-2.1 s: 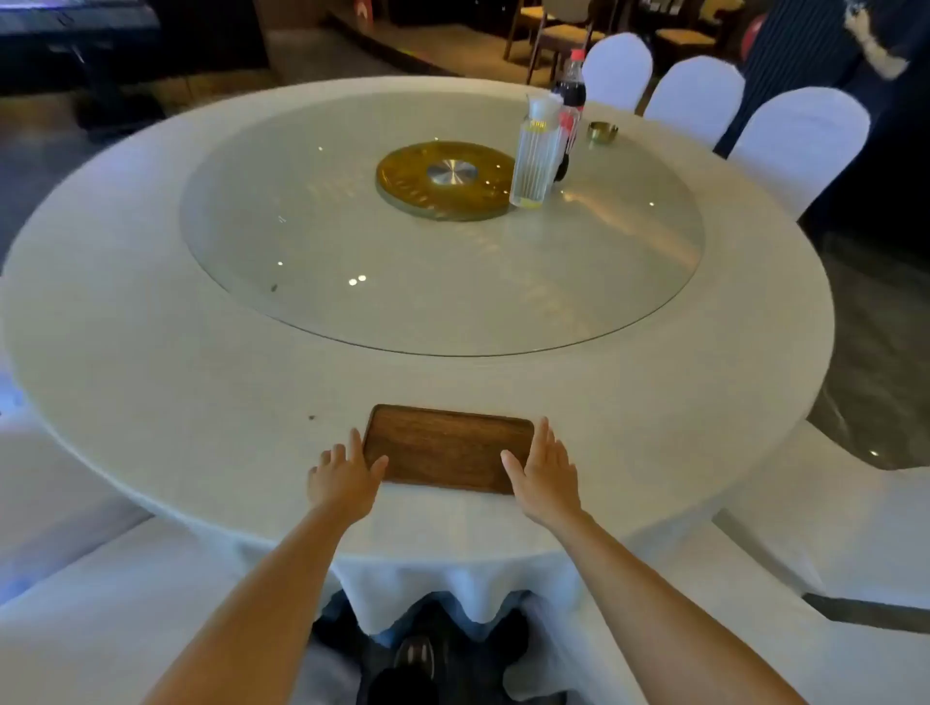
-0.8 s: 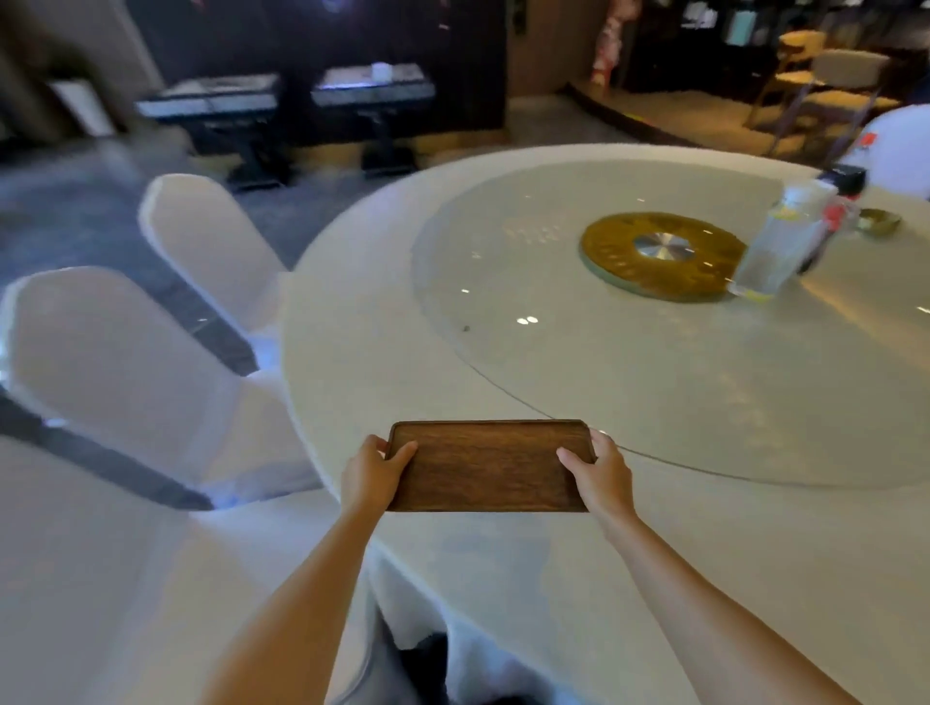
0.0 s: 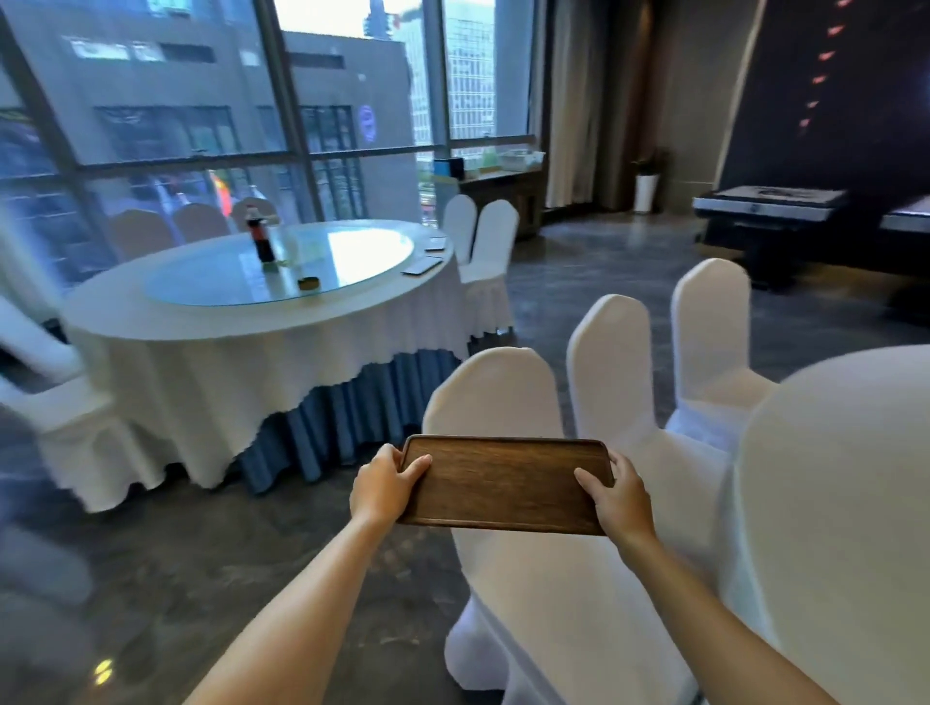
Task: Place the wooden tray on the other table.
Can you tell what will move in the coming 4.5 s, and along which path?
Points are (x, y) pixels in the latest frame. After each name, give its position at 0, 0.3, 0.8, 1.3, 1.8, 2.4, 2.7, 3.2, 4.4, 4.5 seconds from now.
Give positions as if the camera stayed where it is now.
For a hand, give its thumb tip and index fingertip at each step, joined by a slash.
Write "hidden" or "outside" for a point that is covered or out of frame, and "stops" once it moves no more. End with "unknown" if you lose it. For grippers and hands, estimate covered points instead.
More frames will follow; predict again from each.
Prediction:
dark wooden tray: (504, 484) (374, 431) (304, 379) (337, 305) (401, 274) (437, 249) (441, 242) (426, 257) (424, 267) (425, 267)
left hand: (426, 451)/(403, 466) (311, 413)/(293, 427) (254, 371)/(240, 382) (301, 298)/(288, 307) (375, 267)/(366, 275) (414, 249)/(408, 256) (418, 245)/(411, 254) (405, 262)/(404, 269) (401, 271)/(403, 277) (398, 266)/(400, 270)
right hand: (578, 470)/(603, 449) (432, 413)/(455, 397) (349, 363)/(371, 356) (368, 297)/(384, 294) (424, 265)/(436, 264) (456, 240)/(462, 239) (453, 234)/(456, 234) (434, 246)/(434, 250) stops

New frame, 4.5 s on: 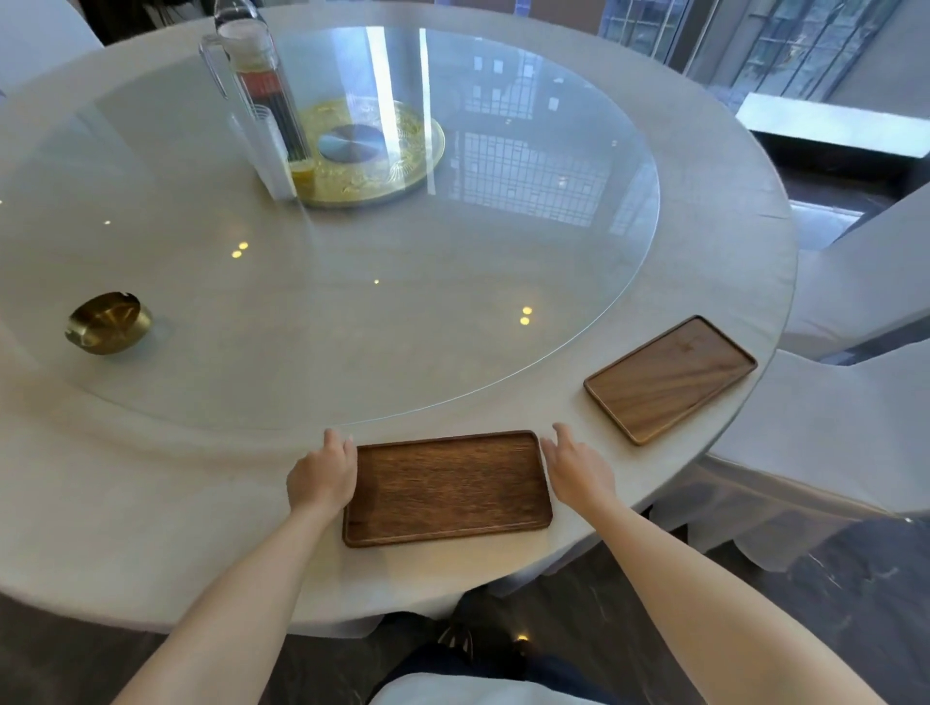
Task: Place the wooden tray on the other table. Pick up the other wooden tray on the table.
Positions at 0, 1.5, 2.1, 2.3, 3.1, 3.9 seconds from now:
dark wooden tray: (448, 487) (443, 501) (443, 501) (443, 501) hidden (523, 514)
lighter wooden tray with diagonal grain: (670, 378) (628, 347) (461, 431) (451, 465) (445, 484) (526, 458)
left hand: (342, 435)/(334, 456) (556, 348)/(530, 349) (360, 413)/(356, 409) (350, 448)/(347, 449) (349, 464)/(338, 468) (465, 430)/(436, 447)
right hand: (545, 433)/(553, 424) (706, 312)/(704, 330) (556, 401)/(559, 428) (548, 435)/(552, 462) (533, 450)/(542, 467) (603, 451)/(612, 474)

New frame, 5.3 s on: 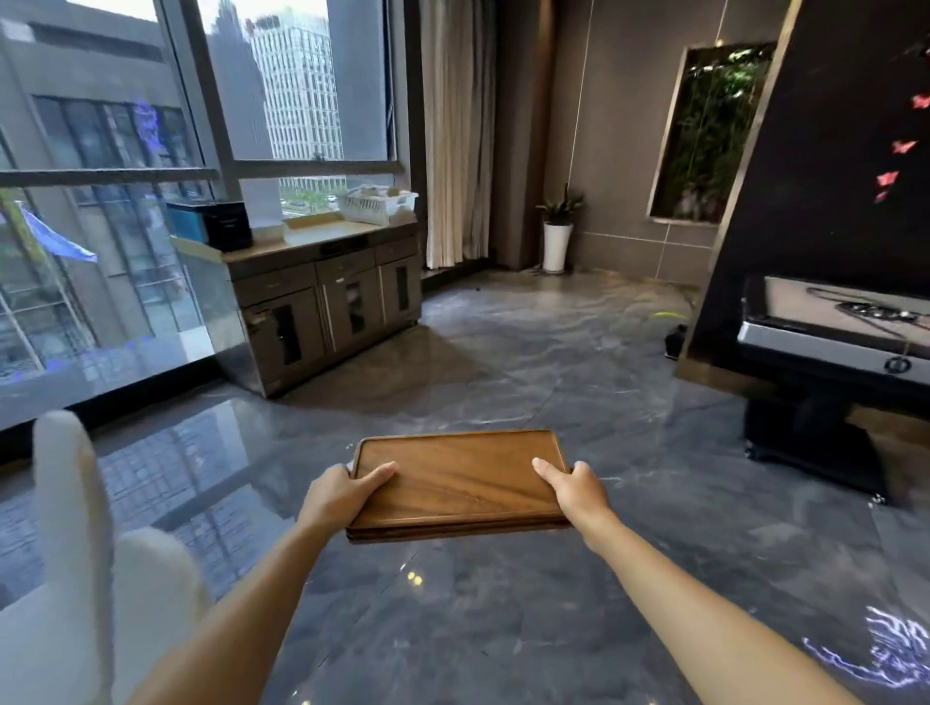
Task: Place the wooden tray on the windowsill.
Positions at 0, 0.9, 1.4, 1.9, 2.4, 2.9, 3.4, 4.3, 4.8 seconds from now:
dark wooden tray: (459, 532) (464, 297) (426, 249) (410, 232) (387, 225) (360, 214) (333, 214) hidden hidden
lighter wooden tray with diagonal grain: (458, 478) (456, 286) (421, 243) (403, 228) (379, 222) (352, 214) (324, 215) (308, 224) (306, 226)
brown wooden tray: (459, 538) (461, 306) (427, 265) (408, 240) (385, 232) (358, 223) (330, 222) hidden hidden
left hand: (393, 460)/(370, 491) (428, 279)/(419, 295) (399, 240)/(393, 250) (387, 224)/(381, 235) (366, 219)/(362, 226) (341, 211)/(337, 219) (314, 212)/(309, 222) (295, 224)/(291, 232) (293, 225)/(288, 233)
right hand: (535, 455)/(558, 469) (485, 273)/(491, 285) (443, 233)/(448, 241) (420, 220)/(424, 228) (393, 215)/(397, 222) (363, 208)/(368, 213) (333, 209)/(337, 215) (318, 220)/(324, 221) (315, 222)/(322, 224)

